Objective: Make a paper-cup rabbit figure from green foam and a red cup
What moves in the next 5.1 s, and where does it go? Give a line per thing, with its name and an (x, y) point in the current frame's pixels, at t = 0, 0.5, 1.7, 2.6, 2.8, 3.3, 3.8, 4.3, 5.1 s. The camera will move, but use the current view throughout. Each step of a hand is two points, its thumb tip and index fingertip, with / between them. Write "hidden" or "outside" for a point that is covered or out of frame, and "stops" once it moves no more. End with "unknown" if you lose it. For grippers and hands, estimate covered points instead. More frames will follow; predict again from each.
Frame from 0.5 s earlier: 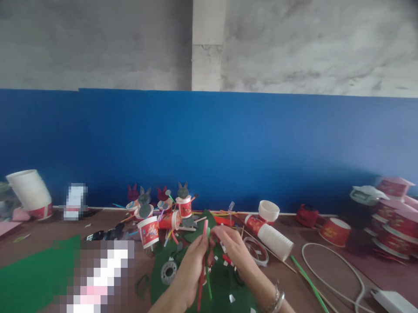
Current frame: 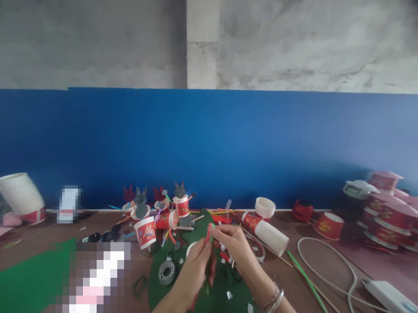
red straw: (205, 248) (207, 249) (209, 257) (210, 243) (188, 225) (170, 214) (191, 231) (191, 231) (189, 235)
green straw: (209, 265) (211, 253) (211, 258) (216, 242) (193, 223) (175, 213) (194, 232) (195, 233) (193, 237)
clear tape roll: (167, 272) (167, 272) (167, 272) hidden hidden (178, 252) (207, 241) (205, 239) (208, 244)
red paper cup: (191, 251) (191, 251) (191, 251) hidden hidden (212, 258) stops
left hand: (214, 239)/(216, 253) (216, 241)/(216, 254) (217, 248)/(215, 266) (216, 248)/(217, 264) (196, 227)/(197, 239) (179, 214)/(180, 223) (205, 235)/(205, 231) (206, 238)/(206, 230) (207, 246)/(206, 233)
right hand: (210, 228)/(209, 237) (210, 229)/(208, 225) (250, 238)/(248, 244) unknown

